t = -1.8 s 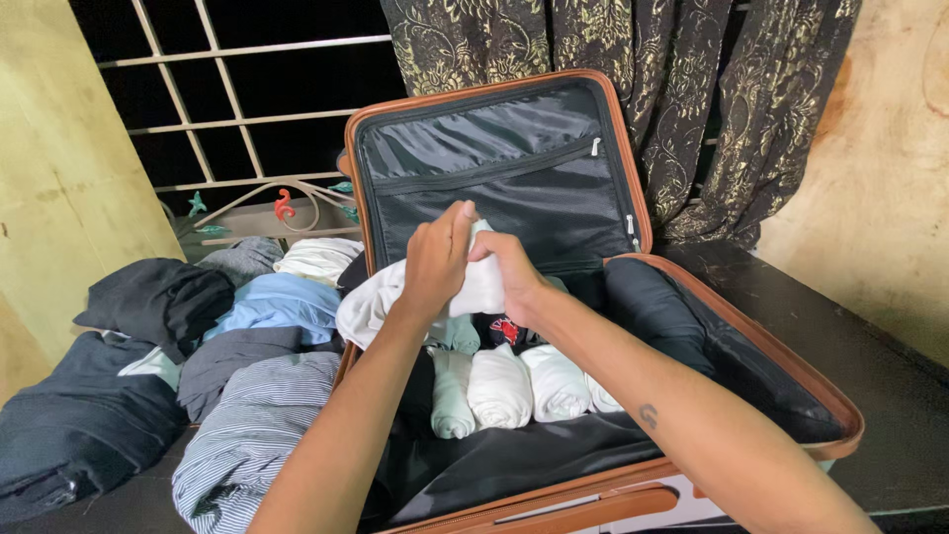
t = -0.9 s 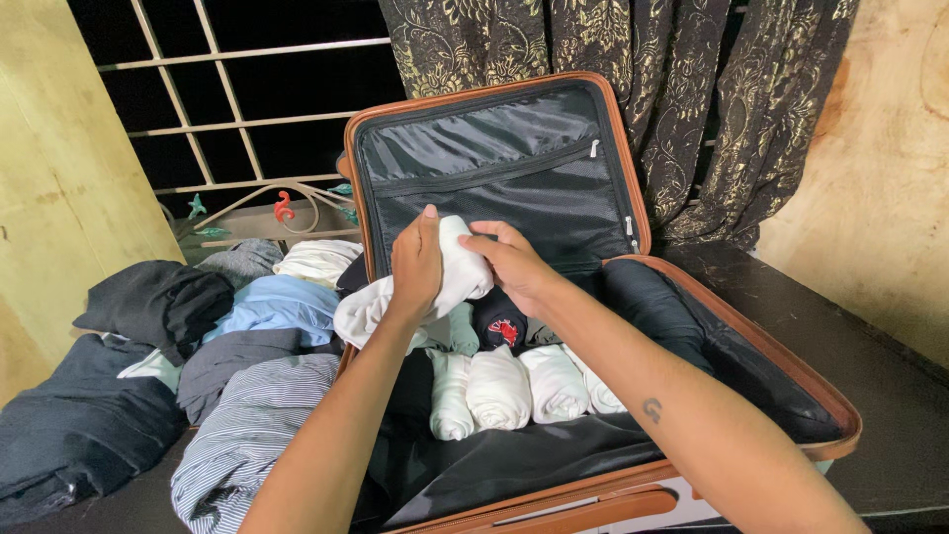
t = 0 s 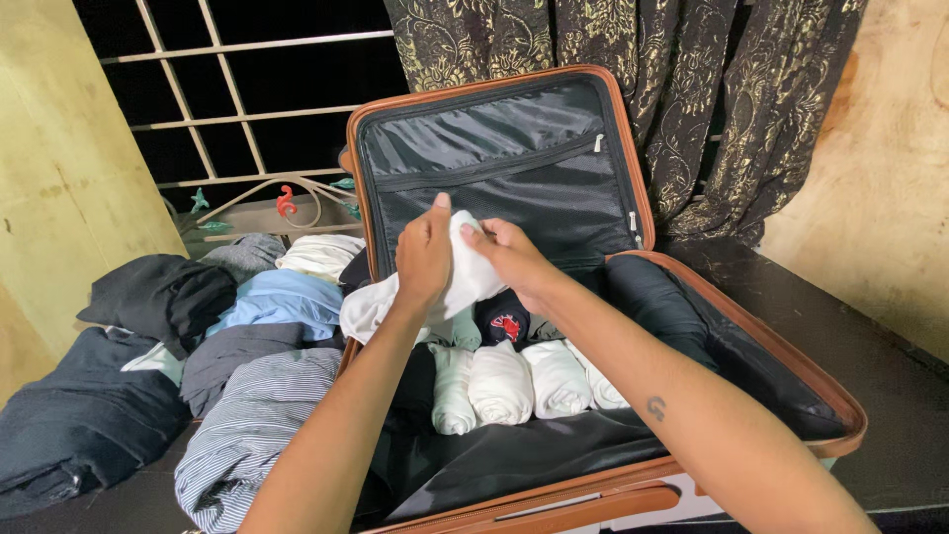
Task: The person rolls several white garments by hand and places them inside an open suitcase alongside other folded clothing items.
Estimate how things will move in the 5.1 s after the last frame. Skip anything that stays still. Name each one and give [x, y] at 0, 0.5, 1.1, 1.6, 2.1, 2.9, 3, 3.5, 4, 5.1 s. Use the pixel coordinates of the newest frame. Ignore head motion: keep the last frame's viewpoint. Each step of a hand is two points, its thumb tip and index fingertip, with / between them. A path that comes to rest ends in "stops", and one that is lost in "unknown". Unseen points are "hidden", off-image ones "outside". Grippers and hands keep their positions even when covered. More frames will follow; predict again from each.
white garment: [460, 277] [462, 287] [462, 286] [464, 282] [465, 282] [480, 287] [482, 287] [484, 278] [488, 283] [466, 283]
left hand: [447, 201]/[449, 234] [453, 210]/[461, 232] [441, 209]/[452, 231] [442, 206]/[453, 230] [446, 208]/[451, 230] [448, 213]/[465, 238] [448, 215]/[466, 236] [453, 210]/[471, 220] [465, 204]/[472, 242] [453, 213]/[456, 241]
right hand: [465, 228]/[461, 236] [457, 250]/[455, 252] [457, 251]/[448, 250] [455, 252]/[452, 251] [452, 259]/[451, 256] [471, 259]/[471, 256] [473, 257]/[473, 251] [488, 210]/[463, 221] [486, 200]/[462, 242] [458, 243]/[454, 253]

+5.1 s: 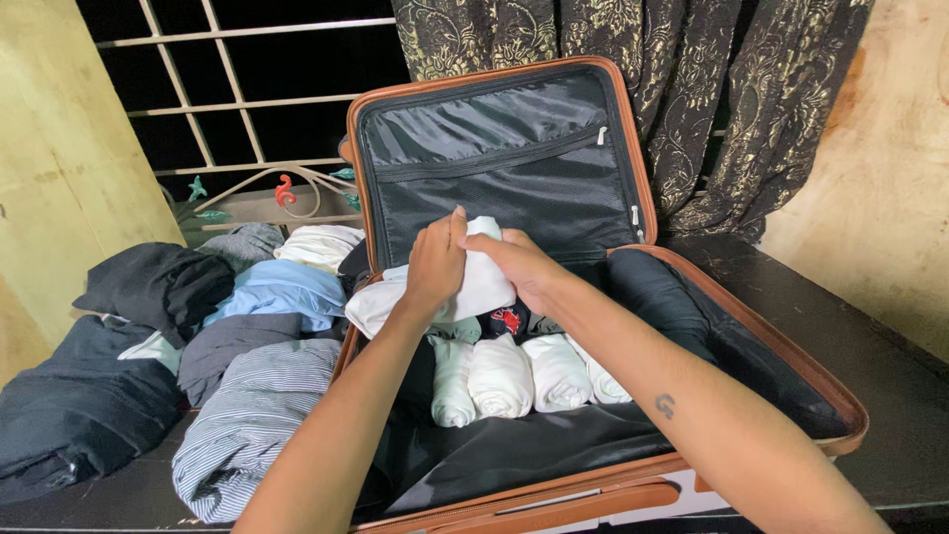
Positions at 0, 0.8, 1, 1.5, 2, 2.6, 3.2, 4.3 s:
white garment: [472, 279] [462, 275] [462, 276] [463, 279] [469, 278] [477, 269] [492, 271] [471, 280]
left hand: [459, 208]/[462, 236] [444, 212]/[443, 199] [441, 203]/[443, 216] [438, 197]/[447, 224] [443, 201]/[451, 230] [450, 198]/[470, 225] [465, 191]/[473, 230] [443, 206]/[466, 234]
right hand: [464, 238]/[459, 249] [447, 248]/[443, 249] [446, 252]/[443, 254] [450, 254]/[447, 260] [455, 249]/[457, 234] [483, 199]/[456, 215] [500, 188]/[458, 223] [458, 264]/[456, 263]

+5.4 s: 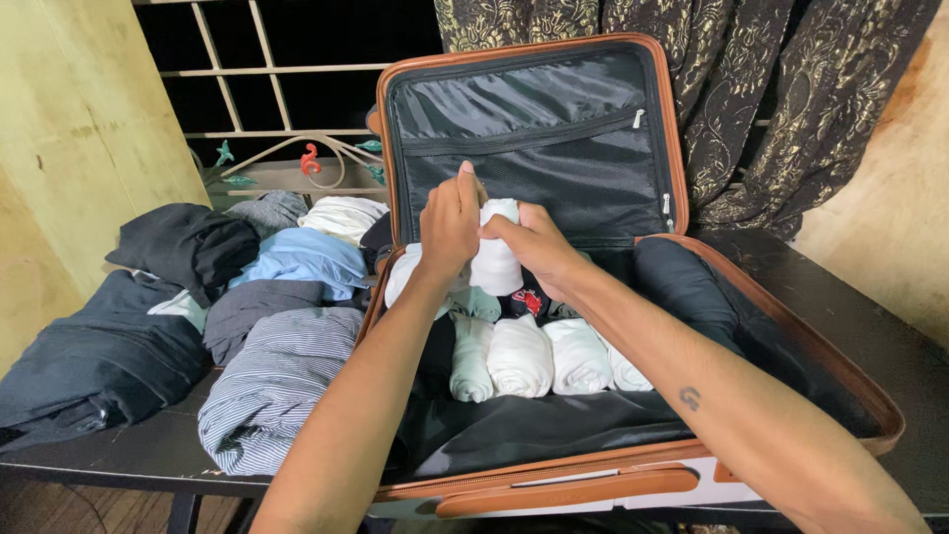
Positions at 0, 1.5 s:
left hand: [468, 177]/[480, 205] [445, 164]/[465, 191]
right hand: [485, 230]/[476, 228] [480, 224]/[474, 208]

